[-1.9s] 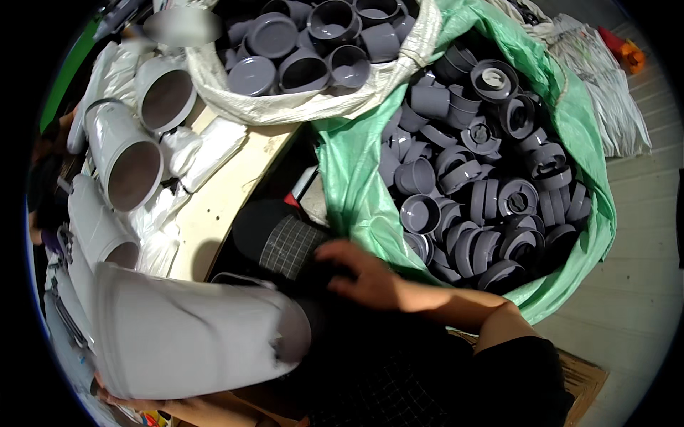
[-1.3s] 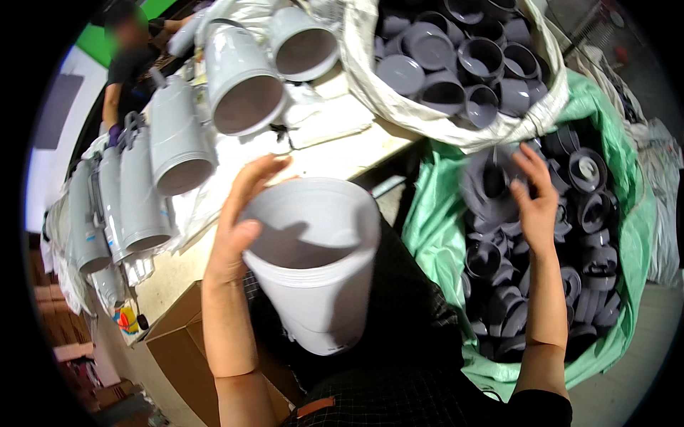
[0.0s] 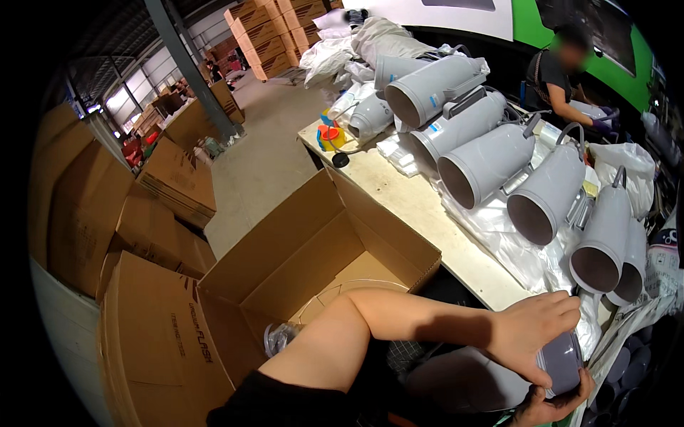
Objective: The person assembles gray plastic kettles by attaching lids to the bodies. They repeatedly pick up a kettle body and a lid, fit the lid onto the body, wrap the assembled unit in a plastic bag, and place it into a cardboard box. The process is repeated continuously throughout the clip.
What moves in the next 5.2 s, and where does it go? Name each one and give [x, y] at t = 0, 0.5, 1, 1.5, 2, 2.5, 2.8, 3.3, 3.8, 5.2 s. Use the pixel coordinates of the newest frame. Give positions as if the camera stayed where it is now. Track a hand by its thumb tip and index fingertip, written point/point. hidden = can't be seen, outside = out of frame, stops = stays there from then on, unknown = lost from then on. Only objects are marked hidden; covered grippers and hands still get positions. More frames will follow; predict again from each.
light gray kettle body: [476, 379] [542, 361] [535, 369] [524, 374] [524, 373] [517, 380] [533, 384] [507, 373] [483, 404] [499, 403]
dark gray round base lid: [559, 363] [560, 323] [561, 325] [563, 340] [559, 336] [559, 342] [549, 334] [560, 344] [547, 415] [521, 410]
clear plastic bag: hidden hidden hidden hidden hidden hidden hidden hidden [533, 247] [573, 306]
left hand: [537, 380]/[565, 327] [515, 354]/[549, 300] [544, 337]/[551, 304] [546, 353]/[572, 332] [535, 351]/[563, 330] [536, 360]/[565, 338] [513, 356]/[538, 315] [540, 373]/[578, 324] [524, 257]/[523, 250] [545, 326]/[541, 336]
right hand: [539, 383]/[584, 370] [593, 358]/[576, 342] [579, 338]/[576, 332] [581, 353]/[575, 346] [579, 350]/[569, 342] [578, 353]/[567, 347] [589, 350]/[569, 341] [573, 358]/[571, 346] [592, 414]/[575, 416] [561, 373]/[563, 366]

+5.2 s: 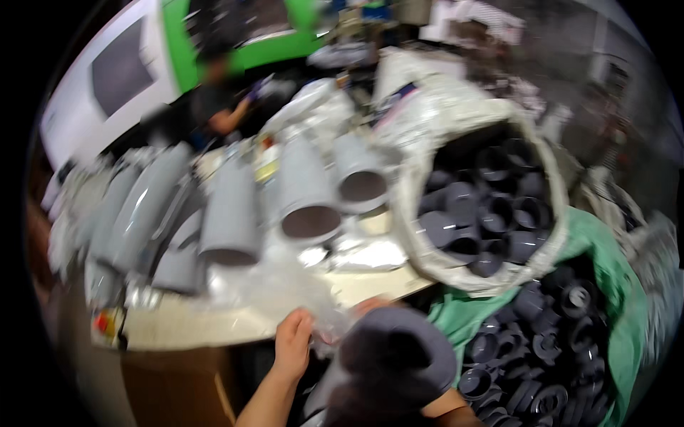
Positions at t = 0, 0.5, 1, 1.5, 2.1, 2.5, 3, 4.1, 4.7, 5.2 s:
light gray kettle body: [358, 390] [367, 378] outside outside outside hidden hidden hidden hidden hidden
light gray kettle body: [305, 192] [305, 192] [305, 192] [305, 192] [416, 229] [333, 371] [328, 351] [320, 383] [314, 401] [287, 421]
dark gray round base lid: [398, 358] [403, 328] [138, 389] hidden hidden hidden hidden hidden hidden hidden
dark gray round base lid: hidden hidden hidden hidden hidden hidden hidden hidden [412, 303] [330, 345]
clear plastic bag: [291, 294] [331, 338] [172, 415] outside outside hidden hidden hidden hidden hidden
left hand: [309, 316]/[317, 323] [343, 399]/[343, 394] outside outside [214, 383]/[204, 379] [263, 325]/[261, 294] [239, 353]/[251, 344] [241, 346]/[251, 358] [331, 341]/[328, 271] [291, 390]/[274, 314]
right hand: [383, 309]/[382, 300] [351, 337]/[352, 321] [250, 422]/[237, 398] [327, 257]/[331, 238] [464, 215]/[473, 210] [325, 266]/[318, 274] [468, 353]/[490, 338] [470, 341]/[468, 326] [443, 335]/[473, 290] [415, 336]/[373, 293]

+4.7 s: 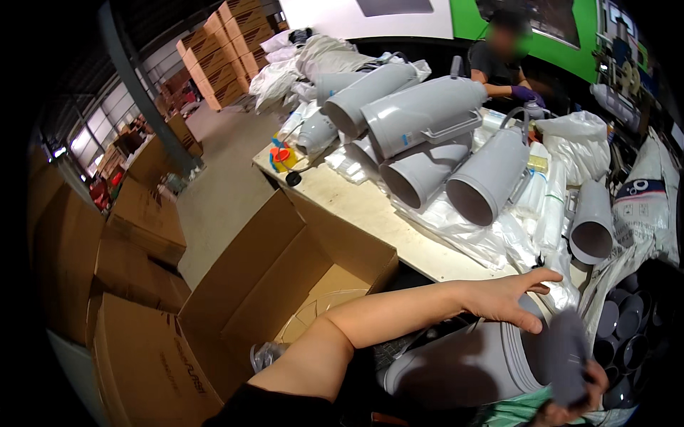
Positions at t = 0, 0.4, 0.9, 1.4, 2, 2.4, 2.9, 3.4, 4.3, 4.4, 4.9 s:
light gray kettle body: [465, 368] [430, 368] [430, 357] [460, 387] [476, 375] [455, 368] [461, 381] [483, 380] [332, 313] [336, 323] hidden
light gray kettle body: [489, 176] [489, 176] [489, 176] [489, 176] [489, 176] [489, 176] [489, 176] [489, 176] [489, 176] [489, 176] [441, 242]
dark gray round base lid: [566, 358] [518, 338] [511, 324] [536, 399] [527, 402] [516, 381] [515, 398] [526, 391] hidden hidden hidden
clear plastic bag: hidden hidden hidden hidden [455, 235] [485, 250] [497, 277] [518, 361] [333, 307] [339, 317] hidden
left hand: [529, 337]/[557, 285] [490, 349]/[512, 282] [503, 338]/[502, 303] [445, 313]/[448, 317] [463, 234]/[461, 233] [483, 276]/[484, 286] [511, 299]/[504, 310] [483, 367]/[484, 361] [325, 297]/[328, 314] [330, 307]/[336, 321] [386, 281]/[388, 266]
right hand: [559, 397]/[597, 384] [557, 381]/[560, 327] [501, 352]/[544, 330] [582, 403]/[566, 397] [581, 377]/[567, 378] [486, 314]/[492, 307] [530, 337]/[532, 344] [529, 394]/[529, 385] [434, 277]/[455, 259] [460, 239]/[486, 222] [397, 315]/[408, 303]

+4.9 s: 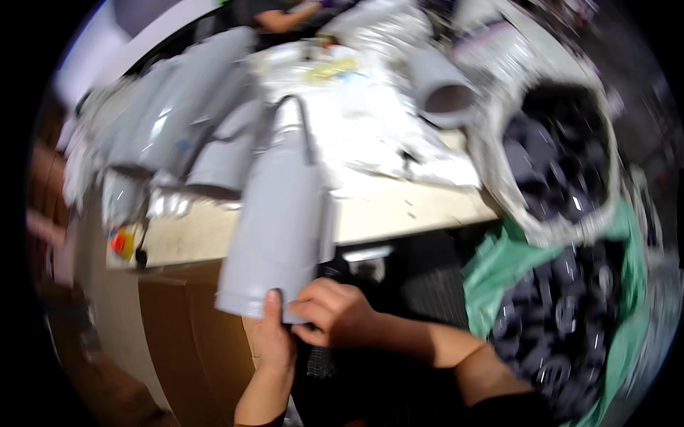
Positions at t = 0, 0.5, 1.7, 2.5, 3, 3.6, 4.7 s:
light gray kettle body: [276, 224] [287, 200] [283, 280] [400, 288] [398, 322] [411, 315] [426, 333]
dark gray round base lid: hidden hidden hidden [539, 249] [459, 244] [465, 240] [503, 297]
dark gray cup cap: hidden [525, 325] [460, 323] hidden hidden hidden hidden
clear plastic bag: hidden hidden hidden hidden hidden [322, 168] [356, 193]
left hand: [267, 297]/[259, 277] [223, 286]/[234, 269] [191, 278]/[201, 258] [469, 243]/[442, 180] [449, 288]/[409, 201] [456, 231]/[452, 224] [403, 233]/[395, 228]
right hand: [304, 321]/[302, 304] [477, 301]/[496, 287] [463, 320]/[463, 298] [544, 274]/[562, 267] [503, 290]/[489, 219] [446, 268]/[480, 233] [405, 239]/[408, 231]

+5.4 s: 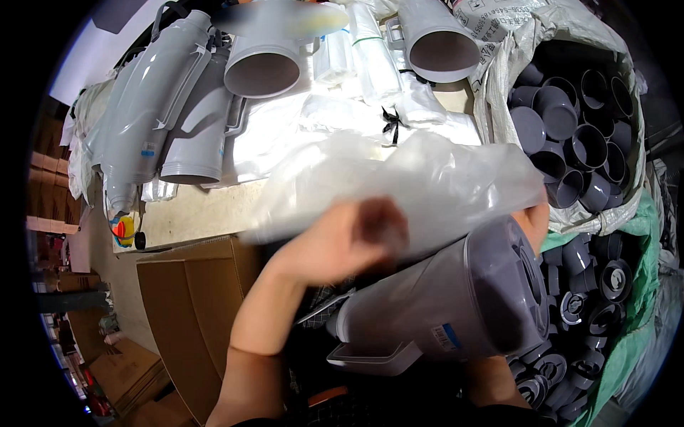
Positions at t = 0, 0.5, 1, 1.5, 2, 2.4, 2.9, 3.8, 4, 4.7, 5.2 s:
light gray kettle body: [417, 310] [378, 264] [211, 336] hidden hidden hidden hidden hidden hidden hidden hidden
light gray kettle body: [157, 101] [157, 101] [157, 101] [157, 101] [141, 109] [135, 160] [248, 222] [410, 309] [425, 305] [376, 321] [374, 292]
dark gray round base lid: [509, 286] [428, 174] [162, 312] hidden hidden hidden hidden hidden hidden hidden hidden
dark gray round base lid: hidden hidden hidden hidden hidden hidden hidden [524, 309] [543, 239] [418, 248] [403, 218]
dark gray cup cap: hidden hidden hidden [502, 306] [506, 288] [469, 292] [463, 233] hidden hidden hidden hidden
clear plastic bag: [401, 192] [374, 232] [195, 329] hidden hidden hidden hidden hidden hidden hidden hidden
left hand: [382, 235]/[393, 228] [329, 359]/[326, 355] [299, 358]/[296, 356] [231, 269]/[238, 269] [97, 155]/[113, 146] [113, 241]/[106, 223] [160, 278]/[163, 258] [298, 209]/[304, 172] [376, 251]/[372, 130] [399, 311]/[357, 203] [391, 200]/[367, 193]
right hand: [521, 200]/[524, 209] [410, 307]/[426, 285] [255, 322]/[254, 315] [515, 295]/[508, 293] [523, 287]/[519, 273] [464, 296]/[495, 261] [477, 246]/[486, 200] [518, 318]/[538, 305] [561, 259]/[570, 232] [427, 327]/[497, 228] [387, 258]/[424, 205]

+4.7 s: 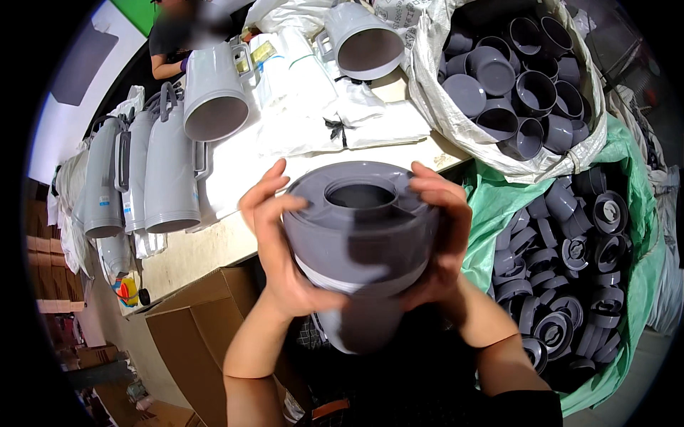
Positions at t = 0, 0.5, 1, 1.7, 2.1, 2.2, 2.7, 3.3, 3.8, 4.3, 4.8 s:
light gray kettle body: [360, 304] [359, 279] [374, 279] [416, 300] [389, 292] [399, 287] [392, 298] [396, 295] [367, 253] [239, 348] [281, 399]
dark gray round base lid: [360, 219] [351, 201] [383, 208] [471, 230] [440, 230] [455, 225] [460, 242] [462, 239] [374, 159] hidden hidden
clear plastic bag: hidden hidden [243, 175] [246, 167] [266, 190] [272, 172] [283, 172] [344, 176] [370, 205] [204, 381] [275, 403]
left hand: [363, 281]/[301, 195] [335, 188]/[317, 189] [297, 202]/[314, 176] [246, 177]/[248, 182] [295, 187]/[306, 194] [315, 193]/[323, 200] [325, 189]/[335, 196] [359, 225]/[352, 223] [316, 356]/[313, 355] [307, 388]/[304, 374] [259, 412]/[261, 408]
right hand: [392, 291]/[428, 182] [349, 241]/[362, 184] [437, 240]/[444, 210] [452, 150]/[432, 163] [347, 201]/[342, 185] [353, 199]/[344, 186] [376, 184]/[367, 187] [470, 152]/[476, 160] [404, 294]/[405, 277] [250, 377]/[239, 361] [328, 287]/[326, 281]

